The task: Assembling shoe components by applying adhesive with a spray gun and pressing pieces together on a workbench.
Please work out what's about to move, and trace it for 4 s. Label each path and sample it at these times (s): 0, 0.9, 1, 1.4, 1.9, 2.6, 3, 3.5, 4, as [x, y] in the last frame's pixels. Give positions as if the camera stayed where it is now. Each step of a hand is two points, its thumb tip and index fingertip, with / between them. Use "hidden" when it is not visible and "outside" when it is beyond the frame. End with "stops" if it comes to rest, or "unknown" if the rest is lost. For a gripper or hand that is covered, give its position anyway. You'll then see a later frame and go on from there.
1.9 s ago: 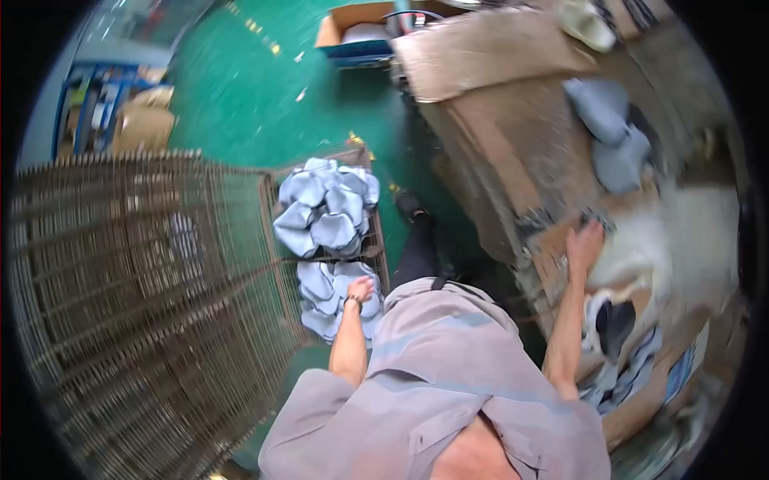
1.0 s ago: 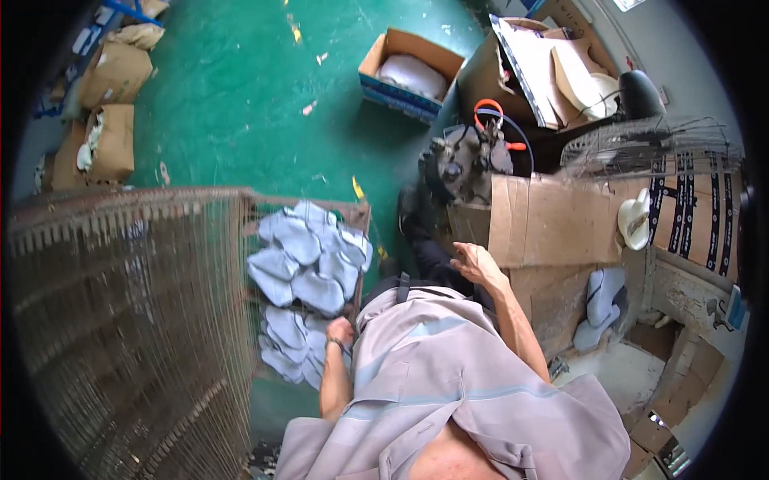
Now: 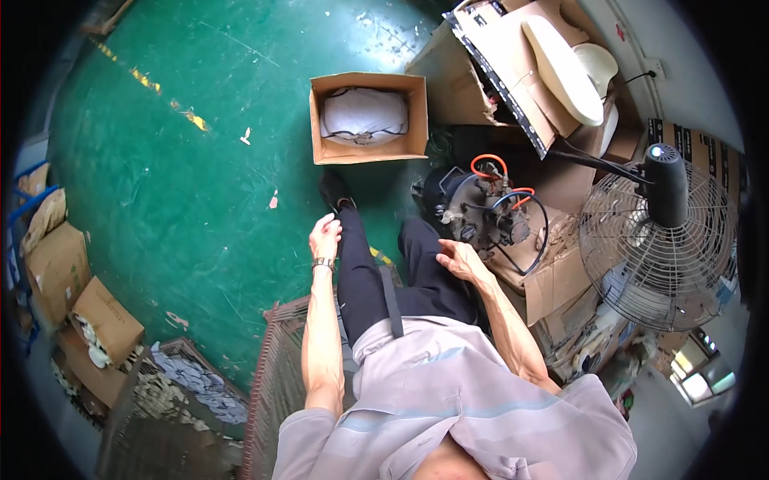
stack of grey fabric pieces with black trim: [364, 116] [362, 118] [366, 121] [368, 116] [370, 108] [479, 260] [500, 371] [492, 425] [508, 432]
left hand: [332, 224]/[328, 217] [344, 117]/[316, 120] [346, 118]/[317, 122] [353, 121]/[336, 120] [366, 119]/[348, 106] [447, 301]/[474, 286] [453, 390]/[490, 391] [455, 435]/[493, 429] [484, 433]/[512, 442]
right hand: [436, 257]/[438, 240] [401, 211]/[409, 200] [401, 211]/[409, 200] [396, 205]/[403, 196] [392, 198]/[401, 192] [453, 370]/[444, 347] [511, 359]/[524, 341] [493, 388]/[483, 400] [516, 415]/[535, 408]

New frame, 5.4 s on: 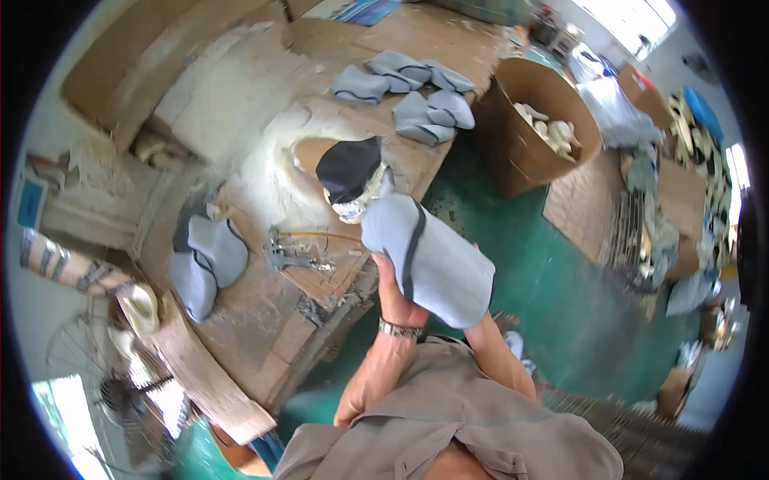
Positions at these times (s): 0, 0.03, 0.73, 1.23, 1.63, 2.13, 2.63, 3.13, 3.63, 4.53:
stack of grey fabric pieces with black trim: [430, 260] [425, 247] [358, 183] [359, 179] [352, 171] [356, 169] [352, 170] [338, 174] [338, 166] [336, 155]
left hand: [372, 251]/[406, 228] [363, 241]/[397, 217] [354, 227]/[348, 215] [338, 254]/[337, 220] [331, 229]/[345, 210] [335, 215]/[344, 210] [332, 212]/[340, 214] [328, 224]/[338, 220] [334, 219]/[347, 209] [347, 188]/[329, 185]
right hand: [478, 246]/[442, 239] [474, 232]/[438, 227] [370, 138]/[359, 150] [386, 171]/[382, 184] [385, 165]/[384, 177] [370, 147]/[367, 156] [363, 139]/[363, 144] [393, 190]/[362, 173] [381, 199]/[344, 177] [385, 195]/[348, 170]

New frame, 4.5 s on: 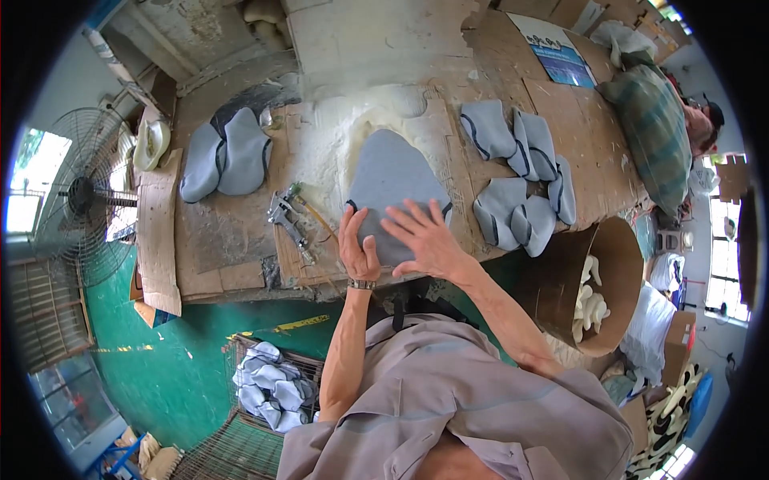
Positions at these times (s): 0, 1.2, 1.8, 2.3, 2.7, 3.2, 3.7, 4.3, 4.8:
left hand: [373, 236]/[364, 213] [368, 231]/[392, 200] [379, 246]/[391, 204] [377, 249]/[385, 191] [379, 254]/[387, 193] [379, 249]/[389, 190] [375, 244]/[383, 188] [359, 252]/[380, 193] [409, 252]/[417, 191]
right hand: [399, 267]/[392, 219] [425, 247]/[417, 210] [427, 246]/[412, 204] [423, 234]/[414, 189] [407, 163]/[412, 168] [409, 162]/[417, 157] [439, 164]/[428, 185] [432, 186]/[425, 196] [431, 183]/[423, 201]

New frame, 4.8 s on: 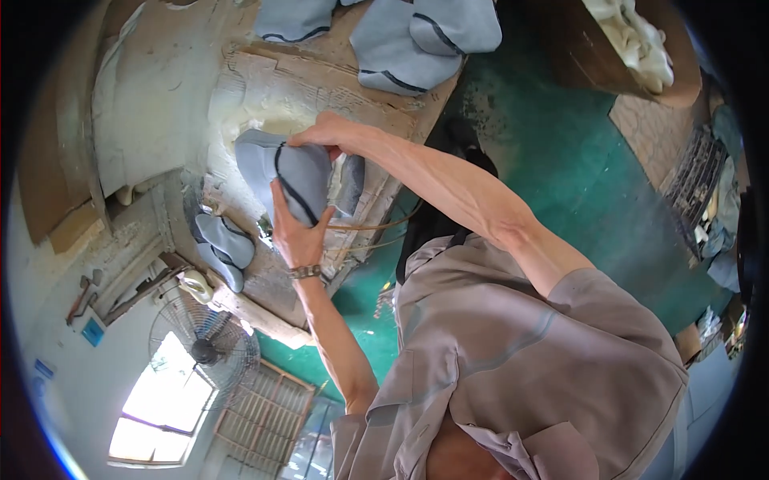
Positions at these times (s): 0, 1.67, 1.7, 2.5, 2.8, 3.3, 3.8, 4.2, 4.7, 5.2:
metal spray gun with green collar: [266, 228] [266, 228] [266, 228] [266, 228] [266, 228] [266, 228] [266, 228] [288, 238] [292, 301] [407, 382]
left hand: [334, 213]/[273, 182] [332, 213]/[278, 178] [338, 207]/[283, 169] [332, 222]/[293, 186] [332, 220]/[286, 181] [342, 223]/[275, 202] [365, 288]/[353, 285] [304, 268]/[316, 254] [303, 256]/[316, 245] [331, 272]/[320, 265]
right hand: [286, 144]/[314, 146] [322, 148]/[319, 135] [327, 145]/[325, 133] [329, 210]/[297, 189] [338, 200]/[295, 186] [359, 203]/[293, 185] [307, 269]/[291, 256] [306, 242]/[291, 230] [313, 300]/[306, 289] [450, 364]/[402, 341]

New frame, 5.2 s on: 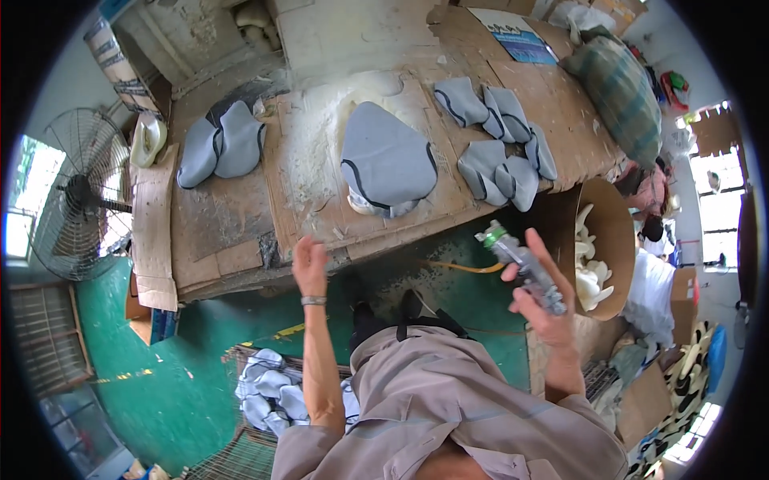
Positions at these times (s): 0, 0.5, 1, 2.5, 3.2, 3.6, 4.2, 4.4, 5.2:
metal spray gun with green collar: [524, 266] [585, 311] [594, 351] outside outside outside [589, 388] [613, 347] [614, 299]
left hand: [321, 244]/[310, 233] [393, 182]/[368, 149] [378, 180]/[349, 150] [302, 351]/[303, 349] [309, 321]/[310, 316] [321, 249]/[316, 237] [366, 152]/[349, 136] [357, 195]/[347, 184] [360, 311]/[355, 308]
right hand: [520, 295]/[524, 239] [575, 332]/[580, 285] [584, 371]/[592, 315] outside/[503, 439] outside [496, 475]/[505, 457] [568, 404]/[580, 373] [591, 368]/[603, 336] [600, 310]/[603, 271]

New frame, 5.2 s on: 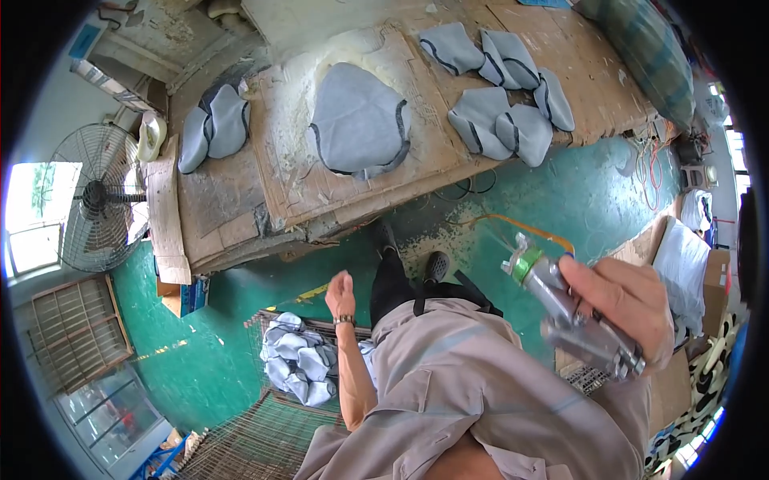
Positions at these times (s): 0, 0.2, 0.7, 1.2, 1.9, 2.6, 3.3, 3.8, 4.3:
metal spray gun with green collar: [570, 310] [593, 270] [586, 342] [609, 350] [597, 380] [458, 439] [344, 376] [307, 374] [433, 408]
single grey fabric piece with black trim: hidden hidden hidden hidden [387, 134] [239, 170] [132, 244] [139, 214] [153, 213]
left hand: [351, 274]/[347, 270] [326, 221]/[323, 214] [307, 225]/[302, 218] [340, 159]/[333, 141] [333, 137]/[326, 124] [267, 133]/[263, 120] [152, 214]/[147, 208] [195, 211]/[174, 203] [337, 325]/[339, 325]
right hand: [571, 312]/[570, 253] [580, 299]/[599, 216] [598, 356]/[603, 293] [599, 348]/[626, 300] [596, 385]/[606, 351] [456, 458]/[468, 411] [356, 398]/[332, 335] [316, 395]/[296, 334] [417, 425]/[449, 364]

